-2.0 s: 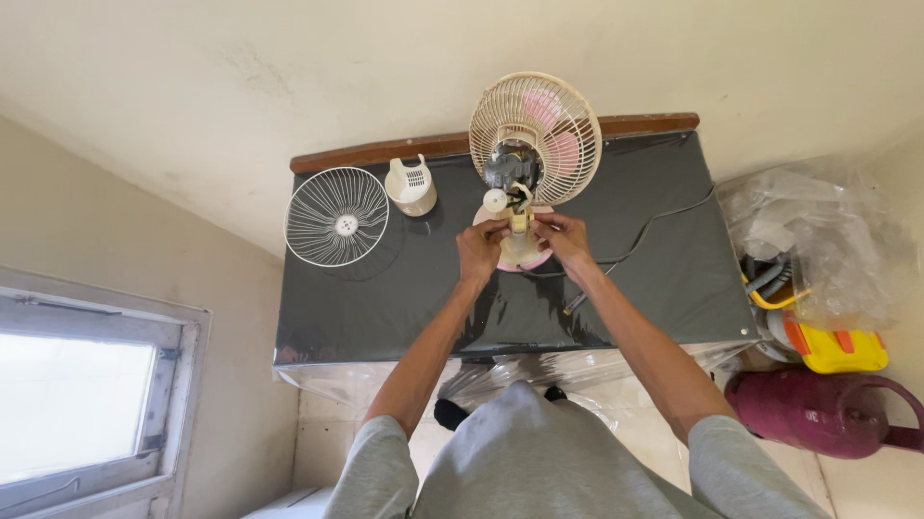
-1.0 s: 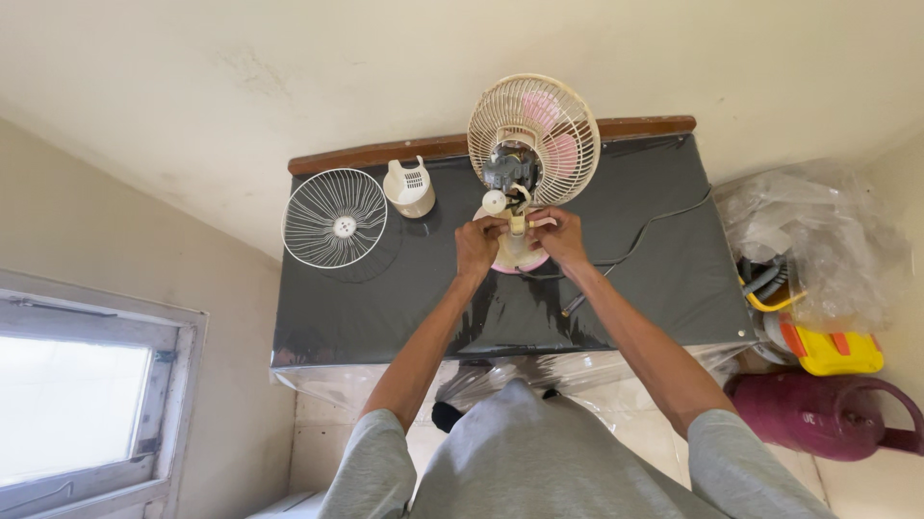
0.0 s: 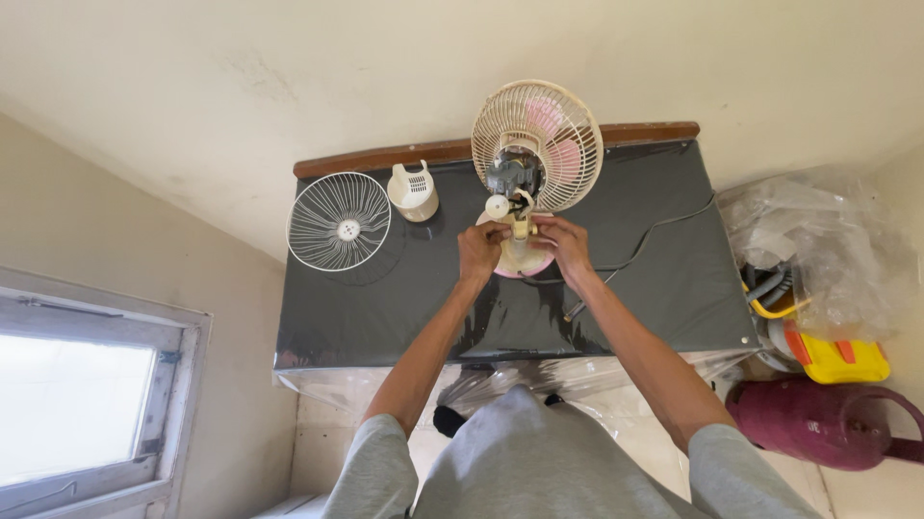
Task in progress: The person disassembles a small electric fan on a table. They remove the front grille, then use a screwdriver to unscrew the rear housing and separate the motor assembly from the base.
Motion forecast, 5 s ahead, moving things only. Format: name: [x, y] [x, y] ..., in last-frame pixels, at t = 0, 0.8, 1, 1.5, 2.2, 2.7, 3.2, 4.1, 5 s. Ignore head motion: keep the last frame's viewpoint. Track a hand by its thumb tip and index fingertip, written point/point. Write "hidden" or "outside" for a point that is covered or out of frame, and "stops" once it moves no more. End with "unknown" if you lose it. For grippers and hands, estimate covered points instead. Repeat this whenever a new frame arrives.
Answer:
small cream and pink electric fan: [527, 176] [525, 177] [525, 177] [525, 177] [525, 174] [533, 179] [540, 184] stops
left hand: [504, 229]/[505, 223] [504, 229]/[506, 224] [507, 231]/[506, 223] [504, 233]/[505, 224] [509, 232]/[508, 229] [518, 235]/[516, 228] [521, 239]/[522, 225] [526, 245]/[525, 234] [525, 248]/[525, 236]
right hand: [543, 228]/[535, 220] [539, 224]/[534, 228] [532, 229]/[529, 229] [536, 222]/[527, 225] [537, 222]/[527, 220] [545, 223]/[536, 222] [549, 228]/[540, 229] [550, 236]/[544, 233] [555, 242]/[549, 241]

